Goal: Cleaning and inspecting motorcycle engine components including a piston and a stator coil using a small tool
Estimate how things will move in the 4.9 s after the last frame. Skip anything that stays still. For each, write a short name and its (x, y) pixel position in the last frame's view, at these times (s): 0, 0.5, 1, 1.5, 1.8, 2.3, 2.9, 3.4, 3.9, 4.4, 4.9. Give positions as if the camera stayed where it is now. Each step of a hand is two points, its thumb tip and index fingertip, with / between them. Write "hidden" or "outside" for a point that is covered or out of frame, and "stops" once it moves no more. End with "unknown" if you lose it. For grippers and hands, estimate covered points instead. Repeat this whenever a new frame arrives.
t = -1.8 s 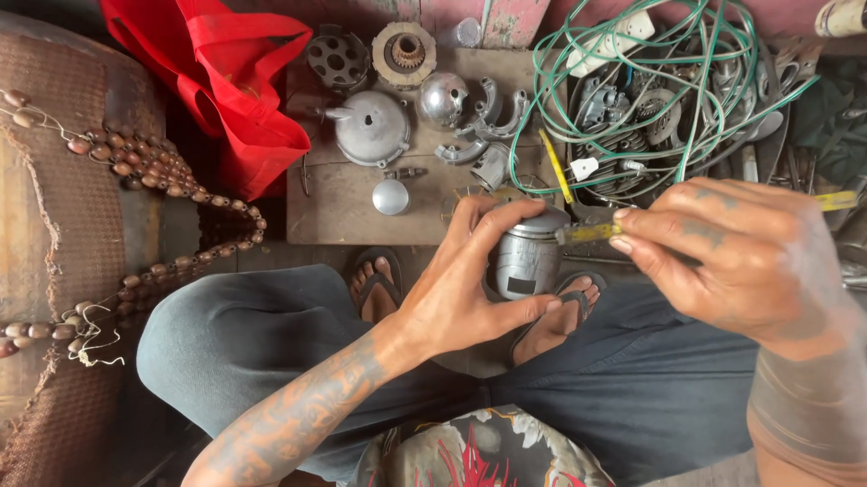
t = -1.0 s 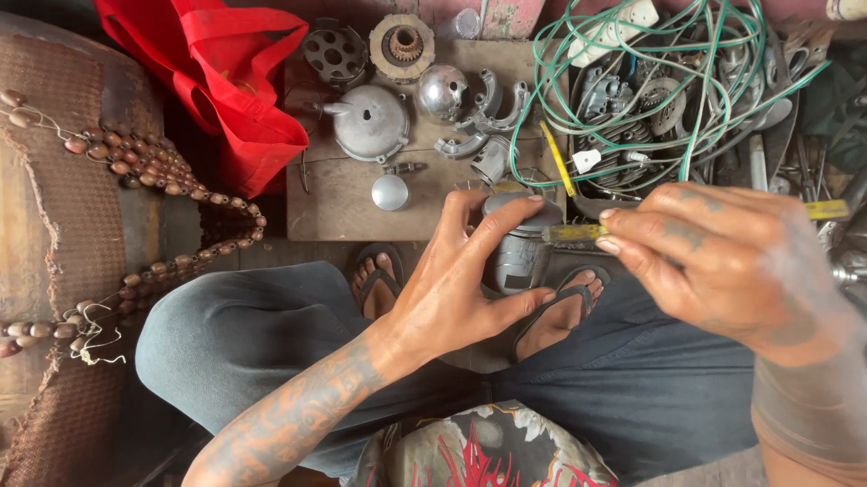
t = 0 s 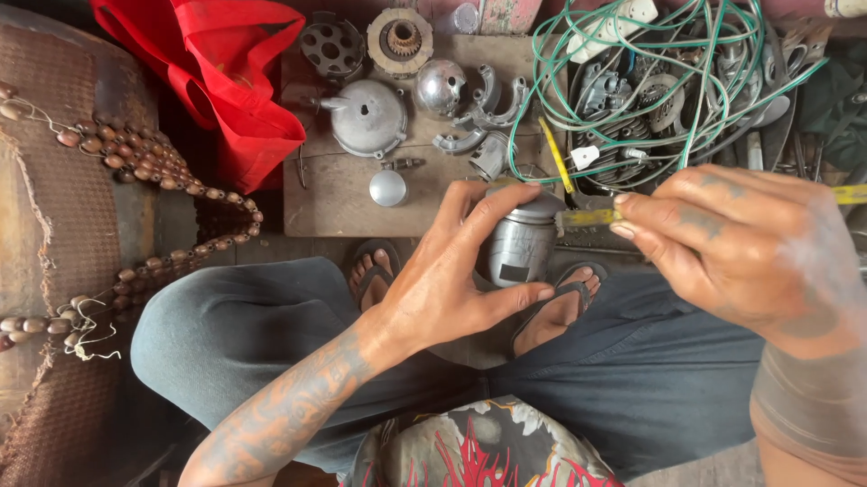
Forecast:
large silver piston: (524, 242) (532, 248) (518, 239) (514, 242) (518, 249) (517, 248) (514, 246) (514, 242) (515, 237) (515, 237) (509, 231)
yellow-handled wire brush: (639, 212) (761, 180) (612, 242) (609, 230) (617, 236) (595, 263) (607, 261) (610, 256) (647, 217) (623, 226) (595, 264)
left hand: (547, 294)/(533, 187) (551, 309)/(532, 186) (537, 304)/(512, 177) (490, 260)/(512, 198) (487, 252)/(518, 200) (489, 253)/(515, 200) (492, 251)/(520, 196) (488, 244)/(513, 188) (492, 237)/(512, 183) (497, 237)/(516, 186) (490, 232)/(509, 187)
right hand: (625, 213)/(623, 211) (733, 190)/(741, 161) (592, 255)/(594, 238) (586, 242)/(576, 220) (588, 252)/(574, 232) (583, 278)/(567, 255) (583, 275)/(569, 249) (587, 262)/(574, 265) (600, 228)/(586, 227) (594, 245)/(586, 228) (571, 279)/(556, 257)

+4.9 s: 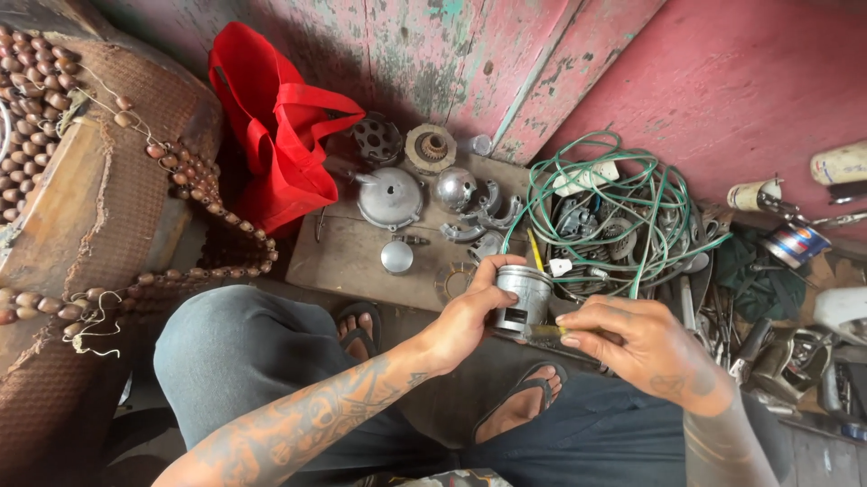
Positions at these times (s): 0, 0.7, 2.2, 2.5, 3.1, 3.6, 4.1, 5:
yellow-handled wire brush: (589, 334) (620, 300) (606, 302) (594, 306) (592, 323) (601, 305) (610, 294) (605, 298)
left hand: (508, 297)/(524, 267) (512, 302)/(528, 270) (512, 299)/(535, 268) (509, 298)/(527, 267) (506, 297)/(524, 266) (507, 294)/(525, 257) (509, 298)/(533, 259) (529, 309)/(529, 251)
right hand: (569, 343)/(560, 325) (583, 313)/(576, 311) (607, 315)/(575, 274) (587, 317)/(570, 291) (589, 335)/(571, 316) (601, 312)/(586, 295) (611, 301)/(599, 283) (608, 306)/(593, 286)

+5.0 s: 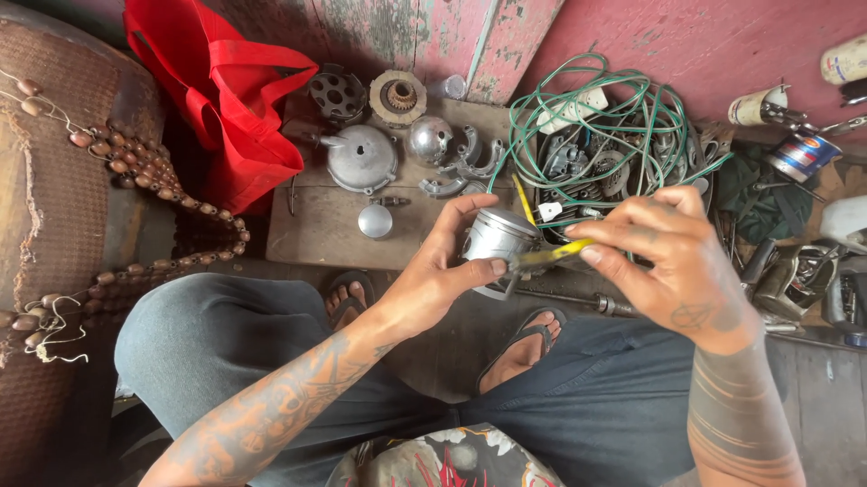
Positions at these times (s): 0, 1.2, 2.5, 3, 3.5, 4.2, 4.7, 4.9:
yellow-handled wire brush: (583, 245) (591, 228) (574, 267) (589, 245) (589, 256) (575, 264) (610, 272) (601, 273)
left hand: (499, 266)/(496, 202) (506, 290)/(493, 201) (481, 282)/(497, 205) (502, 281)/(490, 197) (505, 285)/(492, 198) (499, 286)/(499, 197) (487, 302)/(510, 200) (486, 298)/(502, 195)
right hand: (585, 253)/(568, 233) (601, 231)/(586, 215) (578, 274)/(566, 249) (592, 252)/(583, 232) (601, 269)/(585, 245) (584, 277)/(565, 250) (616, 274)/(601, 257) (608, 276)/(593, 262)

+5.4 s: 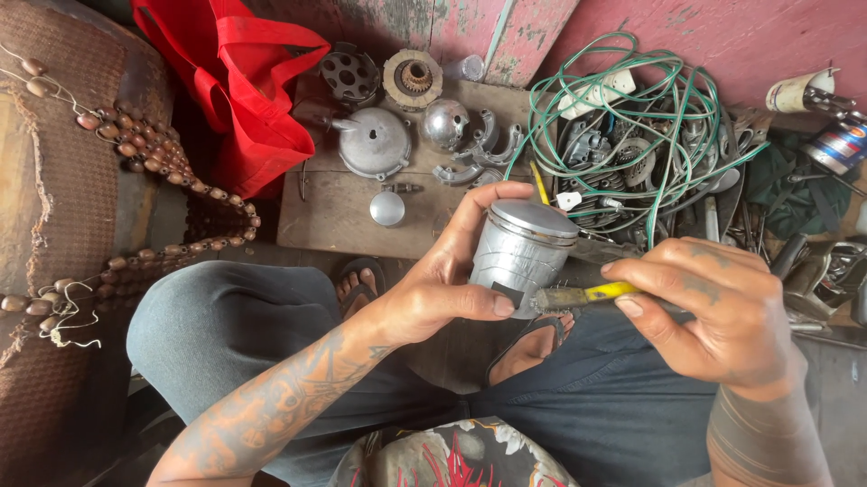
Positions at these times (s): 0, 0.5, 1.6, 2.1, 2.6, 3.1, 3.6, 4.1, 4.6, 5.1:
large silver piston: (523, 256) (523, 259) (526, 258) (540, 262) (520, 260) (516, 268) stops
yellow-handled wire brush: (619, 288) (638, 259) (633, 256) (649, 258) (651, 261) (636, 293) (639, 273) (638, 280) (632, 285) (616, 302)
left hand: (504, 309)/(529, 193) (511, 313)/(528, 196) (543, 305)/(522, 198) (544, 321)/(533, 204) (528, 331)/(524, 192) (510, 343)/(526, 202) (497, 337)/(528, 205) (507, 338)/(532, 207) (514, 335)/(529, 202) (514, 331)/(524, 201)
right hand: (626, 293)/(612, 273) (650, 264)/(629, 244) (640, 259)/(627, 242) (655, 257)/(641, 237) (657, 256)/(650, 240) (643, 298)/(623, 262) (650, 273)/(627, 246) (646, 282)/(629, 249) (634, 295)/(624, 256) (625, 310)/(609, 273)

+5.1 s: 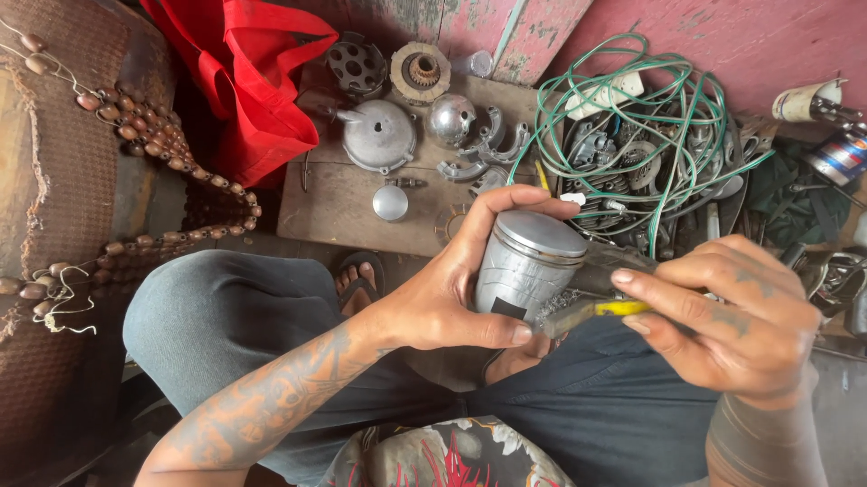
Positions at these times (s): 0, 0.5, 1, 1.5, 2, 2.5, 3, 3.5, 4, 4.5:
large silver piston: (530, 268) (526, 264) (530, 270) (532, 267) (525, 266) (532, 269) (536, 274) (534, 268) (531, 260) (547, 293)
yellow-handled wire brush: (630, 307) (639, 285) (653, 277) (630, 299) (644, 277) (662, 278) (662, 286) (653, 290) (639, 295) (651, 314)
left hand: (528, 333)/(543, 200) (517, 312)/(542, 199) (502, 274)/(548, 204) (518, 311)/(552, 204) (523, 317)/(546, 204) (526, 324)/(554, 213) (533, 326)/(562, 221) (534, 317)/(556, 216) (525, 300)/(547, 211) (519, 332)/(563, 248)
right hand: (639, 315)/(623, 276) (642, 291)/(642, 253) (663, 282)/(654, 244) (642, 314)/(621, 272) (644, 285)/(638, 252) (666, 286)/(660, 249) (667, 291)/(656, 253) (658, 292)/(647, 257) (648, 306)/(637, 267) (658, 320)/(639, 281)

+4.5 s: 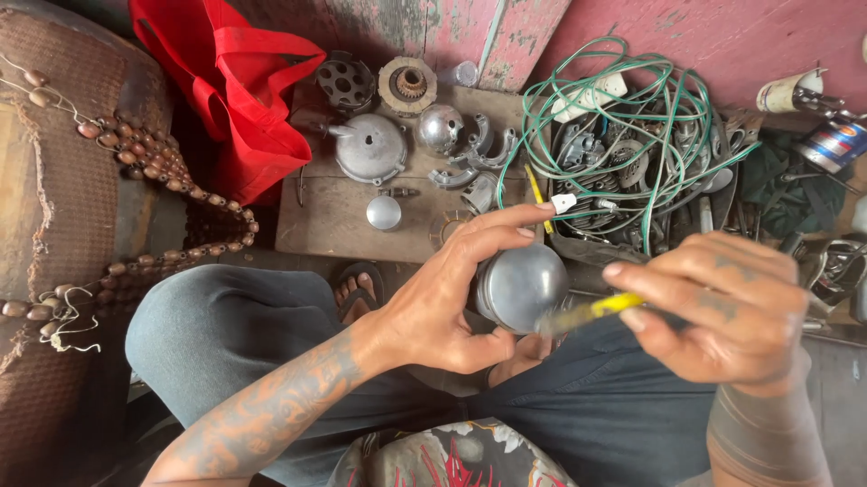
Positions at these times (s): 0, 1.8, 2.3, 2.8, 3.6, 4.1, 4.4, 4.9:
large silver piston: (522, 287) (402, 184) (366, 192) (432, 213) (421, 214) (428, 205) (433, 203) (426, 200)
yellow-handled wire brush: (623, 302) hidden hidden hidden (638, 170) (644, 176) (652, 178) (642, 187)
left hand: (500, 326)/(531, 241) (427, 205)/(405, 156) (389, 213)/(360, 174) (437, 231)/(435, 191) (413, 221)/(428, 194) (423, 212)/(433, 180) (428, 213)/(441, 181) (453, 265)/(463, 245)

